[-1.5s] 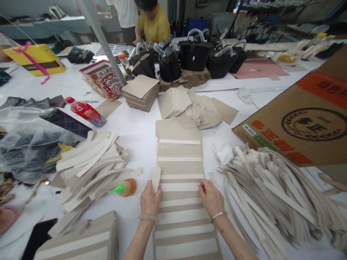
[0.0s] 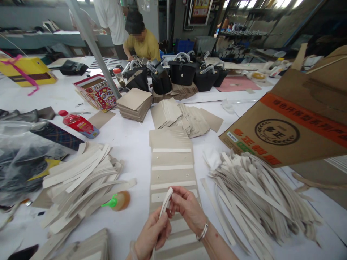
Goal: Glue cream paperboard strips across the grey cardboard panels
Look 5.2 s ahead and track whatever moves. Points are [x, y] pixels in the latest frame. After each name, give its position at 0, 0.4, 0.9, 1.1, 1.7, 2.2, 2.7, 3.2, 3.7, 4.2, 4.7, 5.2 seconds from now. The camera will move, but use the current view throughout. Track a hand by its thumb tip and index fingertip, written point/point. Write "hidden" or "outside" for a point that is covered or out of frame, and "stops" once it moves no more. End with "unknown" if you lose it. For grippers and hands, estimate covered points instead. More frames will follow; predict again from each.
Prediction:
bunch of cream paperboard strips: [164, 209] [165, 207] [167, 203] [166, 207] [152, 175] stops
cream paperboard strip: hidden hidden hidden [174, 205] [174, 179] [174, 174] stops
left hand: [167, 211]/[172, 217] [164, 205]/[173, 213] [171, 208]/[172, 207] [169, 215]/[169, 210] [157, 178]/[154, 182] [156, 176]/[152, 181] [156, 174]/[153, 177] [156, 175]/[153, 178] [156, 175]/[153, 179] [157, 176]/[153, 180] [157, 176]/[153, 180] [154, 177]/[152, 180]
right hand: [173, 196]/[169, 191] [176, 194]/[170, 189] [177, 198]/[174, 195] [182, 198]/[182, 194] [192, 176]/[194, 180] stops

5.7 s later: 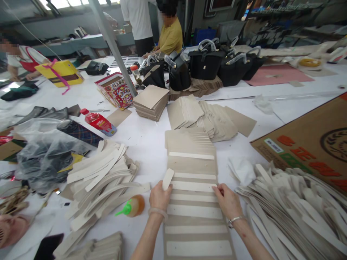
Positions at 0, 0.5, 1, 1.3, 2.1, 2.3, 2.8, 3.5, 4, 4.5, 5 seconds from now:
bunch of cream paperboard strips: [168, 180] [168, 180] [167, 180] [168, 180] [170, 179] [172, 179] [172, 182] [183, 195] [173, 191] [181, 200] [166, 161]
cream paperboard strip: [193, 186] [193, 187] [191, 186] [191, 186] [192, 186] [192, 186] [193, 188] [191, 175] stops
cream paperboard strip: hidden hidden hidden hidden hidden hidden hidden [193, 196] [195, 197] [198, 204] [191, 169]
left hand: [169, 185]/[167, 188] [169, 185]/[167, 188] [170, 185]/[167, 189] [171, 185]/[167, 189] [172, 184]/[168, 186] [174, 184]/[170, 186] [177, 186]/[172, 187] [187, 201]/[188, 203] [180, 198]/[179, 201] [187, 215]/[184, 209] [172, 166]/[169, 171]
right hand: [215, 187]/[217, 194] [215, 188]/[217, 194] [216, 187]/[217, 193] [217, 188]/[217, 193] [218, 188]/[215, 187] [215, 187]/[214, 186] [212, 184]/[214, 189] [200, 191]/[196, 180] [211, 188]/[214, 191] [213, 192]/[216, 195] [212, 170]/[216, 174]

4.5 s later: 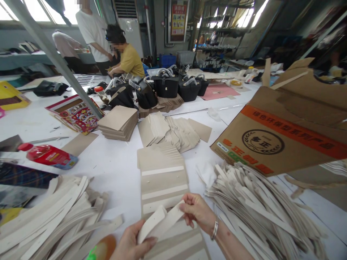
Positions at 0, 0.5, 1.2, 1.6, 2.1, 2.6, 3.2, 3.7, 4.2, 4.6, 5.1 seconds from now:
bunch of cream paperboard strips: [151, 224] [137, 184] [139, 179] [138, 178] [138, 179] [137, 179] [137, 179] [138, 179] [138, 178] [138, 179] [141, 178]
cream paperboard strip: [168, 222] [162, 186] [163, 181] stops
left hand: [156, 239]/[154, 233] [143, 189]/[140, 194] [143, 183]/[140, 185] stops
right hand: [179, 205]/[183, 206] [181, 181]/[185, 184] [184, 176]/[184, 180] [183, 175]/[184, 180] [182, 176]/[184, 181] [182, 175]/[184, 181] [181, 175]/[184, 181] [183, 175]/[184, 180] [183, 176]/[184, 180] [183, 176]/[184, 180] [184, 176]/[182, 178]

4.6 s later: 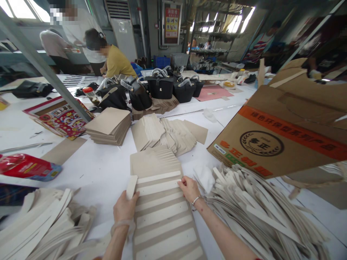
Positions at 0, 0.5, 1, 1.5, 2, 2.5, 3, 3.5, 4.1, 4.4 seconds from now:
bunch of cream paperboard strips: [131, 188] [135, 187] [134, 187] [135, 187] [135, 188] [115, 198] outside outside outside outside
left hand: [136, 192]/[133, 195] [136, 193]/[135, 194] [141, 190]/[136, 196] [141, 191]/[136, 196] [140, 193]/[136, 195] [124, 207]/[115, 207] outside outside outside outside
right hand: [180, 182]/[181, 187] [181, 182]/[179, 184] [174, 183]/[179, 183] [175, 183]/[181, 183] [177, 183]/[182, 184] [194, 209]/[195, 211] outside outside outside outside

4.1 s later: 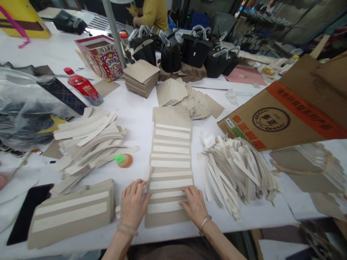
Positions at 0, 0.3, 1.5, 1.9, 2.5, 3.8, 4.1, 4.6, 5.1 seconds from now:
bunch of cream paperboard strips: [144, 186] [141, 187] [144, 194] [123, 182] [91, 164] hidden hidden hidden hidden
grey cardboard panels with cream strips: [169, 208] [171, 207] [170, 215] [171, 206] [171, 187] [175, 164] [176, 165] stops
left hand: [147, 192]/[146, 183] [156, 206]/[155, 195] [141, 198]/[140, 201] unknown
right hand: [183, 202]/[182, 193] [180, 204]/[181, 192] [181, 205]/[181, 201] [180, 196]/[181, 193] [180, 178]/[179, 171] [181, 162]/[179, 155] [180, 164]/[179, 157] [183, 170]/[179, 162] [185, 169]/[180, 157]

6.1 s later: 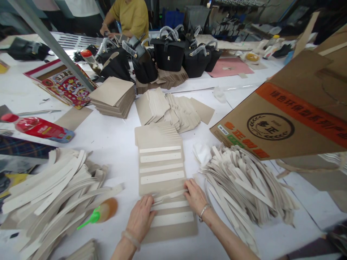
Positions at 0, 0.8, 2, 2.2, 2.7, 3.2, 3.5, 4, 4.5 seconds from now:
grey cardboard panels with cream strips: [169, 218] [169, 219] [169, 220] [170, 219] [168, 223] stops
left hand: [152, 211]/[154, 208] [152, 213]/[154, 208] [152, 214]/[153, 209] [152, 216]/[153, 210] [151, 221]/[152, 212] [138, 209]/[139, 204] [144, 206]/[147, 202] [148, 204]/[150, 202] [148, 205]/[151, 201]
right hand: [188, 193]/[185, 191] [187, 189]/[185, 189] [187, 188]/[186, 188] [187, 188]/[185, 189] [182, 195]/[181, 197] [176, 195]/[174, 198] [177, 194]/[175, 195] [175, 195]/[174, 196] [174, 195]/[174, 196]

